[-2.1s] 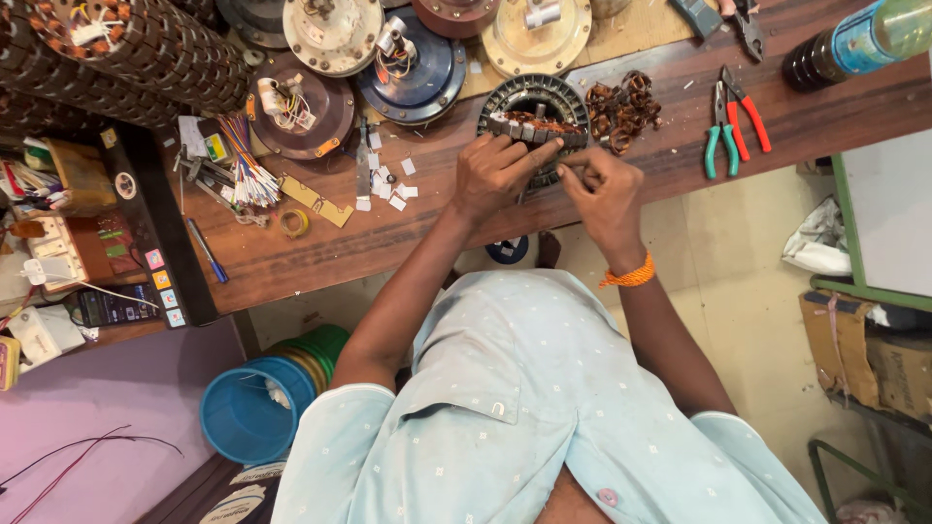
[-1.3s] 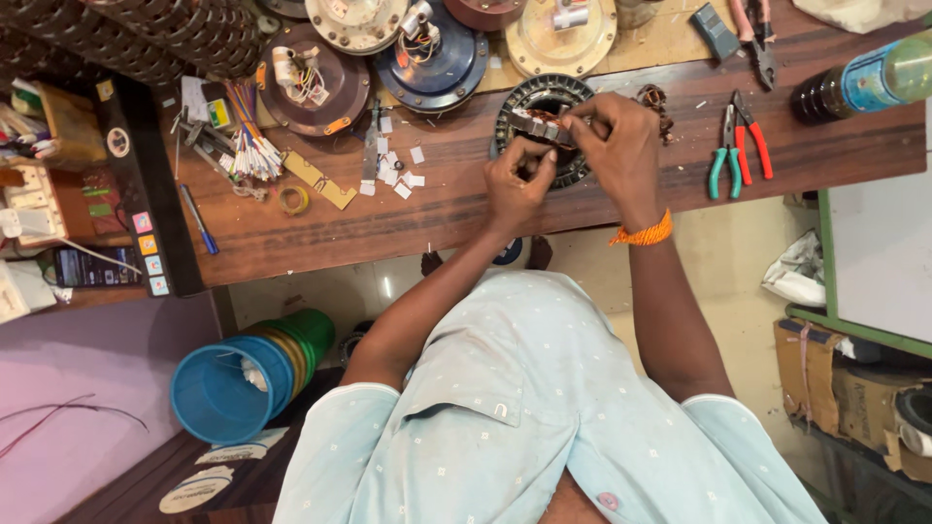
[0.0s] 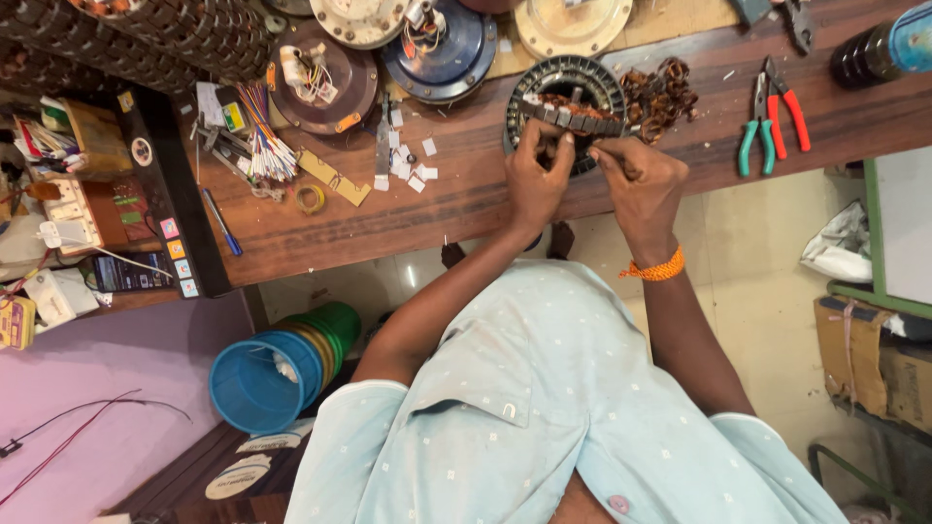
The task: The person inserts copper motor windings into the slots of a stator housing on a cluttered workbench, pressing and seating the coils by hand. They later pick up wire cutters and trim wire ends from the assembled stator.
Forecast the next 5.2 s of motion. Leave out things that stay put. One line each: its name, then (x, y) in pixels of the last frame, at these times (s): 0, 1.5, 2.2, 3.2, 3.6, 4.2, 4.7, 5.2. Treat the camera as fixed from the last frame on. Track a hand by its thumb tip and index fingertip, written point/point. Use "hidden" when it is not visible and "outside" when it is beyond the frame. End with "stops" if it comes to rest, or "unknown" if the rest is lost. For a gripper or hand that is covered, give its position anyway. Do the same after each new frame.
left hand: (569, 137)/(560, 141) (570, 134)/(567, 138) (570, 148)/(584, 105) (550, 161)/(580, 152) (563, 146)/(552, 149) (570, 131)/(558, 141) (571, 135)/(559, 141) (237, 203)/(235, 208)
right hand: (597, 150)/(600, 142) (620, 114)/(624, 116) (632, 112)/(636, 112) (576, 179)/(579, 177) (598, 145)/(603, 140) (609, 101)/(613, 100) (589, 152)/(592, 150) (573, 181)/(579, 185)

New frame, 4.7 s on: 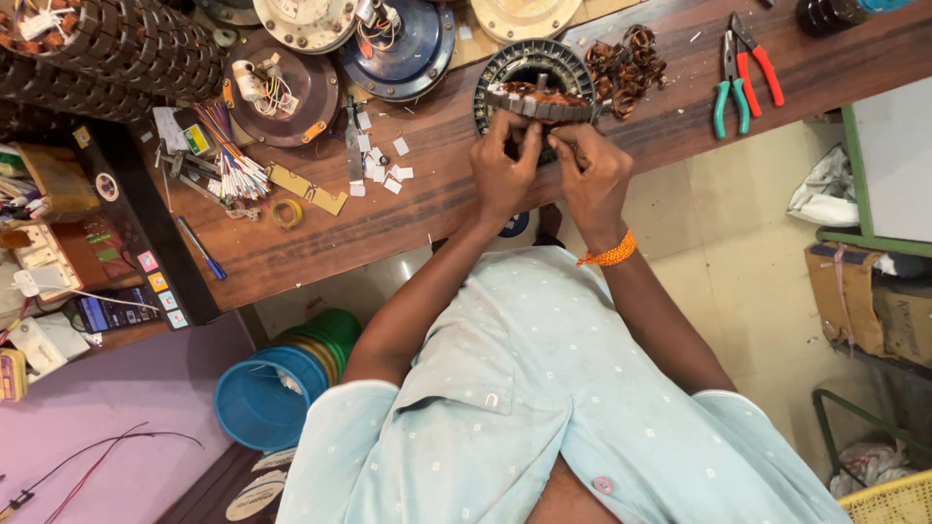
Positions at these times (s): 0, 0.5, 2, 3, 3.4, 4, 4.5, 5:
blue and black marker pen: (201, 249) (201, 249) (341, 222) (617, 123) (603, 117) (634, 131) (548, 129) (527, 141)
left hand: (541, 121)/(529, 128) (214, 227)/(213, 232) (365, 228)/(374, 207) (528, 121)/(524, 87) (531, 121)/(525, 89) (500, 111)/(510, 74) (463, 125)/(486, 145) (465, 133)/(489, 125)
right hand: (560, 136)/(564, 133) (550, 165)/(556, 168) (700, 308)/(630, 257) (561, 110)/(564, 102) (553, 110)/(559, 98) (571, 129)/(579, 112) (508, 137)/(509, 128) (487, 157)/(497, 149)

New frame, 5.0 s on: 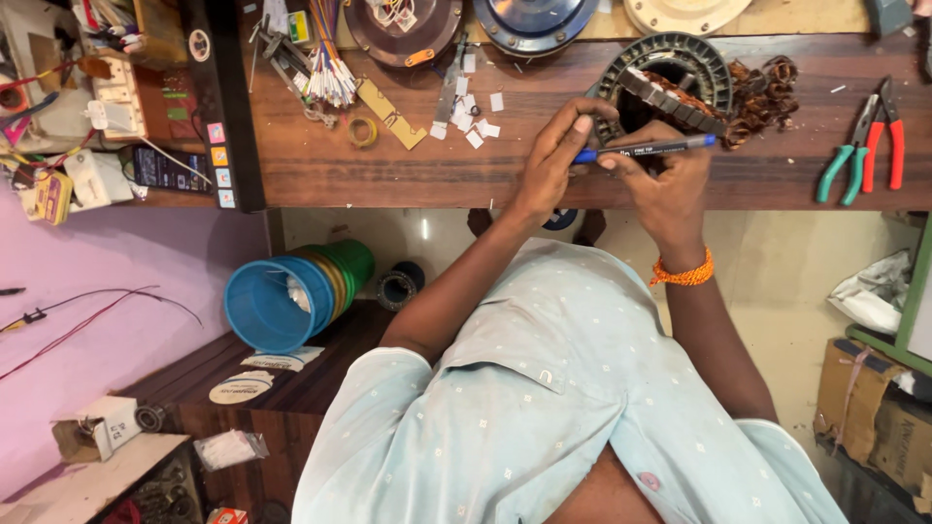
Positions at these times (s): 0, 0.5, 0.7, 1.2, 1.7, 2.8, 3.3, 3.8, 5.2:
blue and black marker pen: (645, 148) (482, 128) (505, 83) hidden hidden hidden hidden hidden hidden
cardboard box of metal scrap: hidden hidden hidden hidden hidden (769, 198) (769, 198) (769, 198) (749, 203)
left hand: (584, 119)/(609, 119) (474, 120)/(483, 109) (501, 69)/(507, 75) (556, 240)/(553, 233) (623, 371)/(651, 349) outside unknown
right hand: (602, 151)/(615, 146) (574, 236)/(578, 219) (628, 289)/(624, 288) (711, 366)/(711, 361) (794, 466)/(785, 473) outside outside (805, 402)/(812, 383) (739, 208)/(736, 195)

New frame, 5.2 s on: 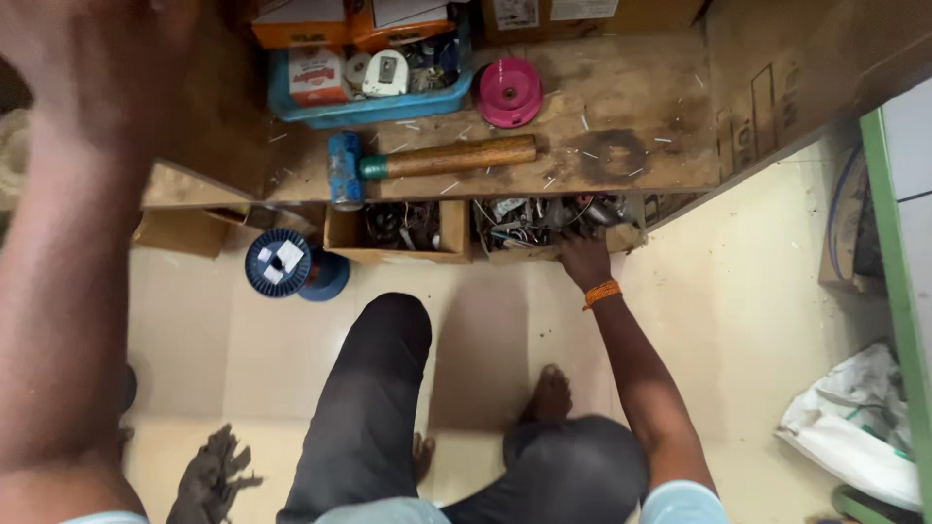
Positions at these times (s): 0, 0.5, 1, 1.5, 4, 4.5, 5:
cardboard box of metal scrap: (558, 226) (552, 236) (541, 234) stops
left hand: (143, 8)/(140, 2) (301, 333)/(290, 319) (349, 315)/(335, 280) (483, 135)/(490, 161) unknown
right hand: (547, 237)/(538, 215) (555, 286)/(543, 270) (585, 454)/(608, 449) (555, 495)/(603, 516) unknown

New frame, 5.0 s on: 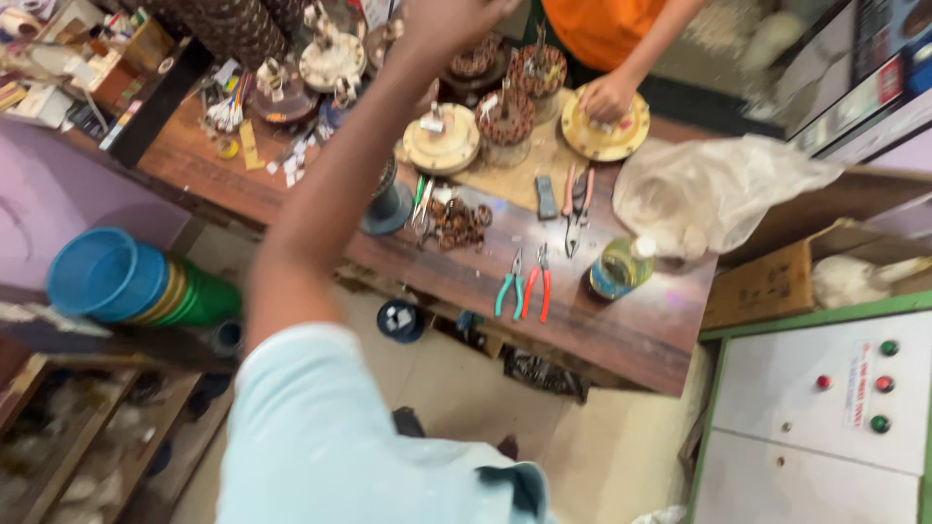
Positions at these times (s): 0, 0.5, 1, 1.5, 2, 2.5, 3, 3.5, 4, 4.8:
yellow and green wires: hidden hidden hidden hidden hidden hidden (460, 106) (432, 191) (404, 188) (439, 239)
left hand: (509, 33)/(486, 18) (224, 241)/(232, 242) (256, 244)/(257, 239) (288, 196)/(289, 187) (250, 185)/(249, 175) (262, 216)/(268, 211) (463, 42)/(492, 43) (422, 185)/(435, 176) (421, 198)/(428, 200) (416, 242)/(423, 255)
right hand: (597, 474)/(592, 470) (457, 409)/(461, 408) (419, 336)/(425, 328) (442, 311)/(448, 308) (540, 70)/(529, 64) unknown

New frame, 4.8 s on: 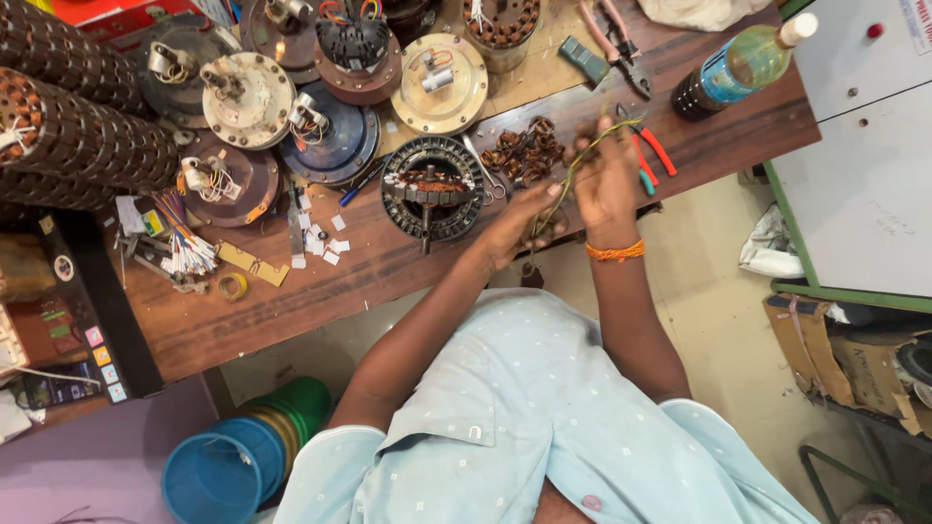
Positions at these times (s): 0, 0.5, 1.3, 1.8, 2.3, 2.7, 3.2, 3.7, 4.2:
yellow and green wires: (572, 167) (500, 183) (528, 119) (575, 172) (538, 188) (558, 196) (554, 116) (646, 217) (523, 209)
pink-handled pliers: (617, 48) (617, 48) (617, 48) (617, 48) (617, 48) (617, 48) (688, 110) (637, 248) (644, 265)
left hand: (552, 189)/(563, 195) (478, 148)/(493, 151) (520, 113)/(530, 137) (562, 194)/(562, 193) (537, 212)/(538, 218) (550, 221)/(554, 238) (562, 121)/(569, 142) (649, 239)/(639, 236) (610, 175)/(612, 167)
right hand: (608, 114)/(600, 115) (553, 233)/(546, 204) (605, 242)/(567, 214) (572, 187)/(566, 183) (628, 102)/(629, 108) (628, 51)/(648, 36) (743, 94)/(752, 71) (689, 230)/(662, 214) (635, 253)/(624, 237)

